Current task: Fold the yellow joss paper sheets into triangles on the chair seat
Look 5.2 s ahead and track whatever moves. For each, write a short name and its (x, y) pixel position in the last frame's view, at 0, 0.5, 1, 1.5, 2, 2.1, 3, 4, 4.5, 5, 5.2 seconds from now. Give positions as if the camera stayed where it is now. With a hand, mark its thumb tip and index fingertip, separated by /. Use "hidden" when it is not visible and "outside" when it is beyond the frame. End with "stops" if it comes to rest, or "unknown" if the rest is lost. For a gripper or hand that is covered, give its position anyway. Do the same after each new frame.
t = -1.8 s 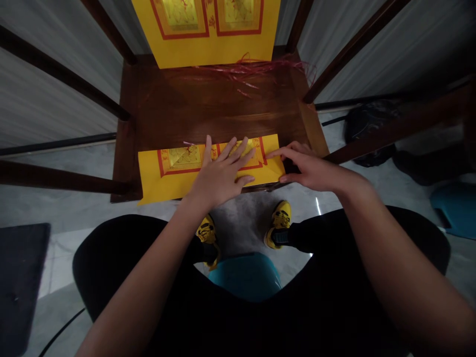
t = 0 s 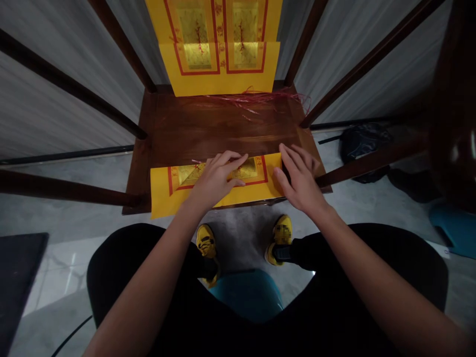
left hand: (244, 178)/(251, 158) (243, 179)/(251, 162) (245, 179)/(256, 174) (243, 183)/(256, 186) (252, 192)/(261, 177) (252, 192)/(260, 177) (249, 189)/(261, 178) (252, 185)/(254, 160) (257, 192)/(266, 183) (166, 190)/(185, 194) (201, 178)/(221, 173)
right hand: (277, 169)/(275, 146) (270, 180)/(270, 151) (277, 168)/(265, 175) (261, 186)/(263, 186) (263, 186)/(266, 186) (263, 186)/(266, 186) (271, 196)/(272, 190) (273, 192)/(277, 186) (265, 195)/(276, 189) (224, 218)/(210, 199) (220, 221)/(209, 208)

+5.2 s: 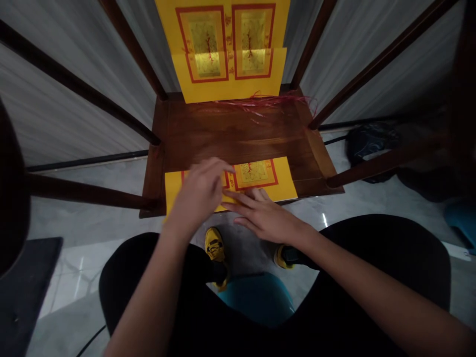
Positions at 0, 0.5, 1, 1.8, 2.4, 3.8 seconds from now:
left hand: (214, 181)/(233, 176) (252, 175)/(255, 161) (239, 180)/(259, 181) (263, 179)/(266, 164) (263, 176)/(265, 158) (262, 192)/(268, 179)
right hand: (234, 223)/(221, 211) (287, 170)/(286, 153) (279, 197)/(271, 196) (268, 194)/(268, 175) (264, 177)/(268, 172) (281, 192)/(274, 188)

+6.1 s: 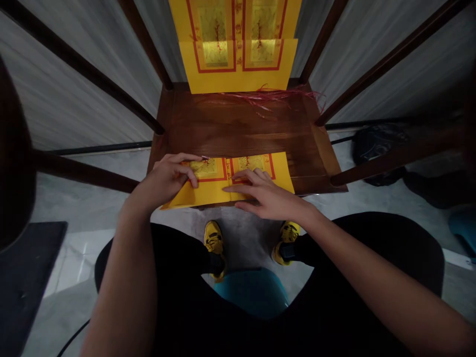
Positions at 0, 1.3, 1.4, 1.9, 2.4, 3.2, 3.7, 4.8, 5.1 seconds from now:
left hand: (191, 171)/(192, 187) (245, 171)/(243, 156) (245, 171)/(245, 156) (243, 173)/(258, 165) (248, 181)/(264, 170) (261, 189)/(263, 172) (263, 189)/(263, 172) (260, 186)/(269, 165) (258, 183)/(261, 160)
right hand: (235, 206)/(222, 191) (273, 169)/(271, 151) (273, 167)/(272, 153) (274, 173)/(264, 159) (267, 181)/(263, 179) (276, 189)/(269, 177) (284, 191)/(273, 175) (286, 191)/(271, 175) (264, 202)/(253, 172)

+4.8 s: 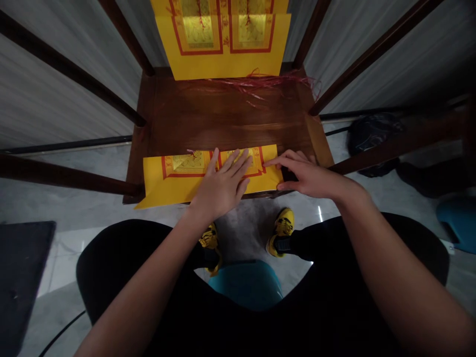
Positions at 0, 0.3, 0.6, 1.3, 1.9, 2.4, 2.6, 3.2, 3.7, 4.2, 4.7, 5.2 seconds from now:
left hand: (249, 181)/(259, 159) (248, 178)/(251, 154) (246, 178)/(250, 154) (246, 176)/(249, 165) (214, 161)/(225, 168) (195, 162)/(213, 165) (226, 182)/(233, 175) (226, 163)/(234, 150) (221, 163)/(234, 149) (225, 161)/(241, 149) (223, 165)/(241, 164) (244, 173)/(246, 162)
right hand: (278, 186)/(262, 169) (255, 198)/(243, 167) (257, 211)/(263, 174) (282, 151)/(276, 174) (265, 171)/(250, 178) (215, 206)/(201, 192) (218, 207)/(210, 196) (221, 206)/(205, 202) (266, 163)/(264, 137) (256, 177)/(257, 169) (266, 171)/(255, 171) (258, 178)/(251, 173)

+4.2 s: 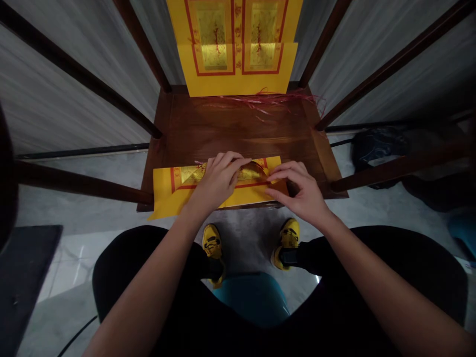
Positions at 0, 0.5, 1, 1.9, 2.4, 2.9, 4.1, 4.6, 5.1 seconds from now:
left hand: (235, 172)/(251, 161) (234, 176)/(251, 175) (254, 185)/(256, 174) (256, 193)/(259, 172) (257, 193)/(259, 173) (255, 193)/(258, 173) (258, 188)/(264, 167) (257, 183)/(261, 169) (246, 184)/(265, 179)
right hand: (267, 188)/(267, 181) (276, 184)/(265, 183) (267, 190)/(260, 184) (269, 189)/(268, 187) (269, 191)/(269, 188) (277, 192)/(276, 185) (288, 196)/(281, 198) (293, 187)/(297, 195) (267, 179)/(271, 192)

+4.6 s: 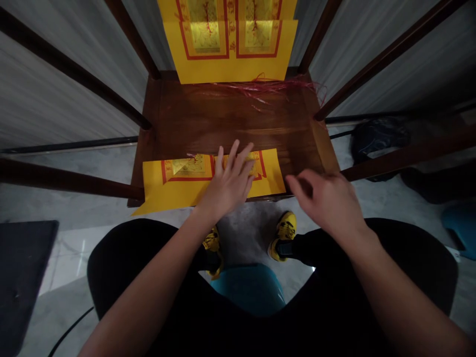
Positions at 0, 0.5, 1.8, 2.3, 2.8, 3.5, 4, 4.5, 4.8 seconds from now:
left hand: (253, 177)/(257, 162) (241, 178)/(261, 172) (243, 168)/(240, 152) (236, 167)/(248, 169) (251, 175)/(256, 169) (245, 173)/(257, 173) (253, 185)/(263, 174) (252, 186)/(262, 173) (249, 185)/(266, 177)
right hand: (289, 180)/(293, 188) (262, 172)/(267, 186) (274, 157)/(274, 146) (268, 177)/(264, 182) (265, 183)/(266, 184) (266, 182)/(272, 182) (267, 184)/(275, 185) (273, 190)/(284, 189) (274, 189)/(281, 182)

